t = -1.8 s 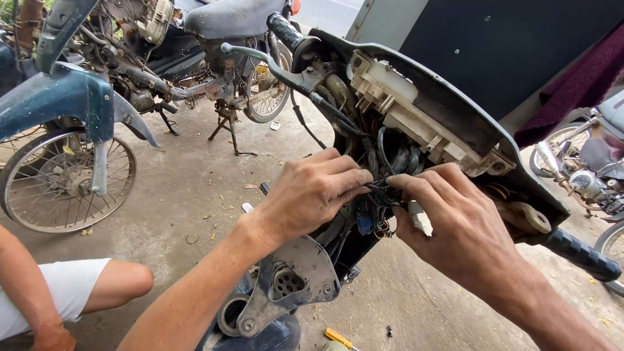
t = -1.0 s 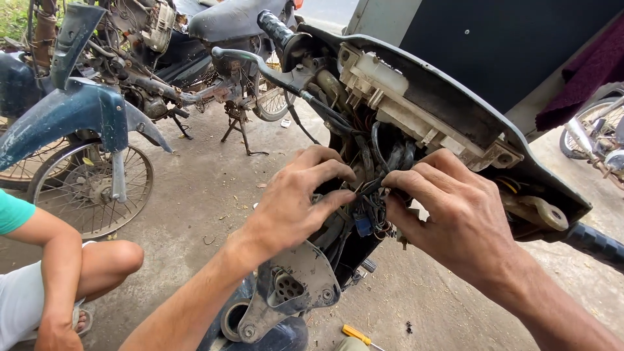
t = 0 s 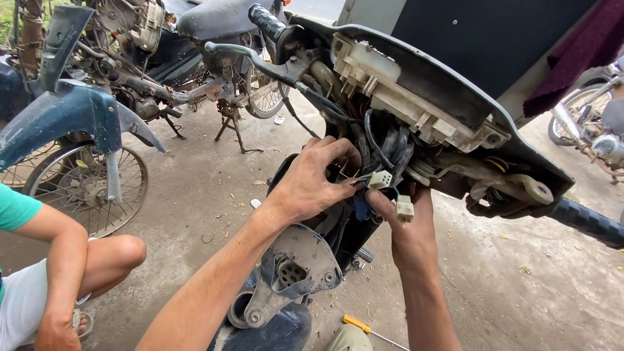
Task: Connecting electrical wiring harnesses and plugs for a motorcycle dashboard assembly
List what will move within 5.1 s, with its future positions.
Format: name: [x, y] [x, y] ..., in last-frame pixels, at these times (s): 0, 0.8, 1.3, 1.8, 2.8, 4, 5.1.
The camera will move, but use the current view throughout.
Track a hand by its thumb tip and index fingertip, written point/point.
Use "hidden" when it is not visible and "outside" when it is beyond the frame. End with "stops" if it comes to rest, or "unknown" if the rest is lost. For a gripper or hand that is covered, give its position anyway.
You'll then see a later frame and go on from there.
black wiring harness with plugs: [382, 174] [376, 177] [378, 174] [433, 201] [383, 179] [388, 188] [380, 189]
left hand: [357, 185]/[357, 166] [362, 188]/[355, 165] [354, 175]/[352, 163] [390, 213]/[401, 211] [364, 173]/[349, 170] [349, 179]/[356, 170] [358, 187]/[357, 166]
right hand: [370, 199]/[401, 167] [366, 200]/[382, 176] [353, 196]/[376, 172] [388, 237]/[386, 221] [361, 191]/[368, 181] [372, 205]/[380, 190] [369, 200]/[379, 187]

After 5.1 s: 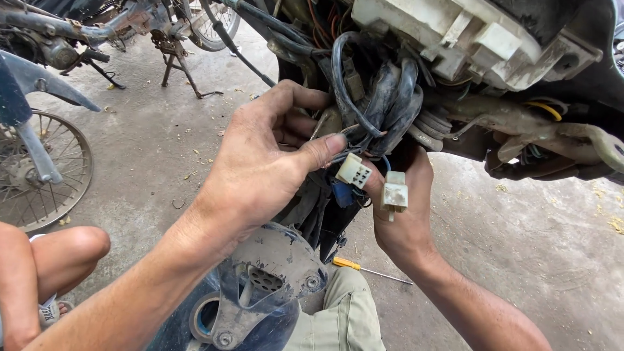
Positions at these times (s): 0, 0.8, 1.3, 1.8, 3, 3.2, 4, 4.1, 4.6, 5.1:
black wiring harness with plugs: [371, 144] [374, 134] [381, 130] [370, 132] [450, 148] [450, 138] [409, 101] [408, 193] [420, 161] [434, 159]
left hand: [336, 148]/[331, 110] [349, 151]/[318, 104] [364, 142]/[298, 74] [348, 125]/[297, 54] [448, 185]/[432, 131] [506, 166]/[463, 110] [424, 201]/[464, 164] [428, 152]/[446, 130] [438, 175]/[494, 121] [430, 163]/[494, 121]
right hand: [356, 165]/[366, 139] [370, 169]/[389, 139] [356, 171]/[373, 127] [344, 159]/[363, 128] [414, 237]/[482, 179] [404, 211]/[443, 173] [429, 192]/[416, 175] [428, 181]/[414, 174] [413, 170]/[419, 174] [426, 170]/[441, 142]

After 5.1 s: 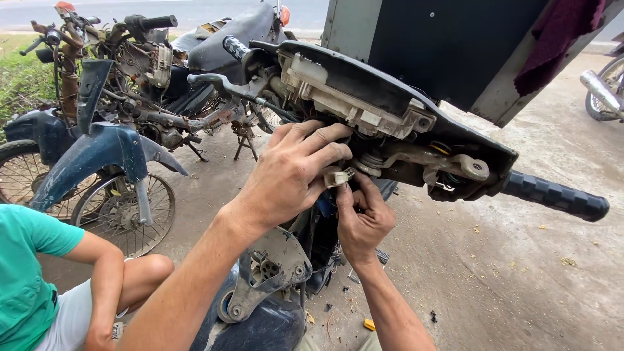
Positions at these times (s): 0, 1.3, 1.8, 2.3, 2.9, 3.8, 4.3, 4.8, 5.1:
black wiring harness with plugs: [336, 175] [336, 178] [338, 179] [335, 158] [352, 173] [330, 151] [307, 136] [311, 138] [315, 137]
left hand: [326, 175]/[346, 152] [340, 189]/[346, 180] [348, 201]/[361, 164] [369, 179]/[372, 158] [356, 170]/[363, 158] [345, 155]/[344, 158] [349, 156]/[348, 163] [344, 162]/[345, 164] [342, 158]/[339, 158]
right hand: [343, 185]/[353, 170] [360, 217]/[361, 194] [354, 201]/[352, 191] [358, 201]/[356, 207] [362, 187]/[373, 193] [360, 193]/[366, 195] [334, 220]/[339, 206] [337, 211]/[335, 209] [337, 214]/[347, 198]

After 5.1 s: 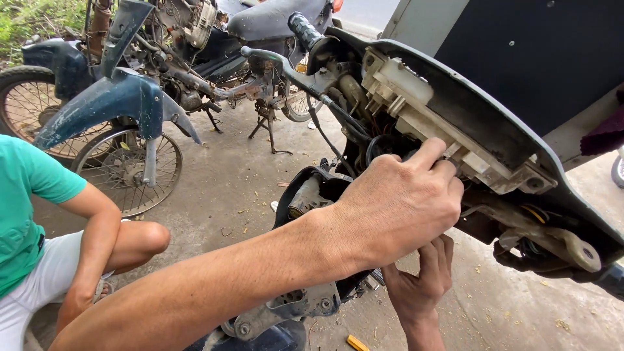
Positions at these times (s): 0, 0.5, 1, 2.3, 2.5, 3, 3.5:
black wiring harness with plugs: [392, 154] [395, 151] [405, 165] [412, 187] [413, 180] [413, 184] [417, 180]
motorcycle handlebar with dashboard: [449, 132] [449, 132] [449, 132] [449, 132] [438, 139] [421, 136] [410, 130]
left hand: [432, 193]/[429, 192] [436, 192]/[438, 191] [436, 214]/[438, 201] [433, 203]/[440, 201] [436, 205]/[446, 203] [438, 206]/[444, 206] [445, 205]/[450, 203]
right hand: [385, 244]/[408, 232] [397, 234]/[416, 227] [398, 269]/[421, 256] outside outside outside/[581, 235] [616, 213]/[555, 213]

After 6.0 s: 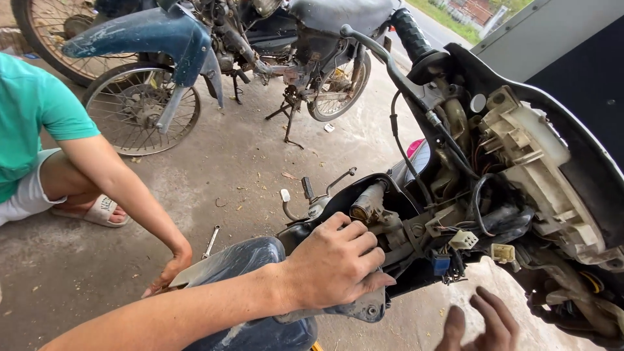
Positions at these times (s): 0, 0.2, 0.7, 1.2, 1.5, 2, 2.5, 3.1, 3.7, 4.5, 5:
black wiring harness with plugs: [480, 232] [480, 232] [480, 232] [480, 232] [480, 232] [480, 232] [479, 234] [491, 228] [498, 214] [499, 231] [501, 234]
left hand: [392, 278]/[371, 262] [386, 279]/[375, 260] [400, 280]/[396, 255] [398, 281]/[403, 259] [389, 275]/[395, 255] [414, 282]/[414, 261] [476, 290]/[502, 273] [474, 224]/[489, 224] [448, 245]/[463, 201] [467, 272]/[476, 207] [459, 261]/[470, 196]
right hand: [453, 301]/[475, 293] [443, 289]/[460, 283] [392, 276]/[430, 265] [392, 289]/[404, 279] [387, 294]/[402, 286] [410, 309]/[422, 304] [493, 291]/[508, 279] [484, 256]/[498, 243] [490, 251]/[489, 220] [486, 270]/[503, 261] [481, 273]/[502, 255]

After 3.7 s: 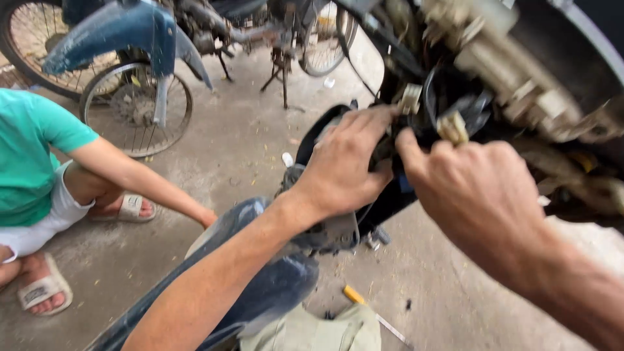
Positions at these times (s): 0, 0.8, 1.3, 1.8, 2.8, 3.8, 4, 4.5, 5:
black wiring harness with plugs: [439, 119] [445, 137] [447, 140] [447, 133] [446, 130] [446, 129] [441, 125] [435, 137] [437, 136]
left hand: [386, 161]/[394, 112] [416, 185]/[409, 116] [412, 177]/[403, 106] [408, 169]/[401, 110] [411, 177]/[408, 117] [414, 188]/[407, 118] [423, 194]/[408, 119] [428, 192]/[419, 123] [430, 189]/[407, 146]
right hand: [430, 157]/[426, 126] [433, 178]/[445, 165] [424, 181]/[440, 158] [418, 166]/[435, 156] [421, 162]/[438, 160] [419, 159]/[434, 162] [425, 155]/[442, 167] [440, 164]/[445, 171] [451, 172]/[450, 169]

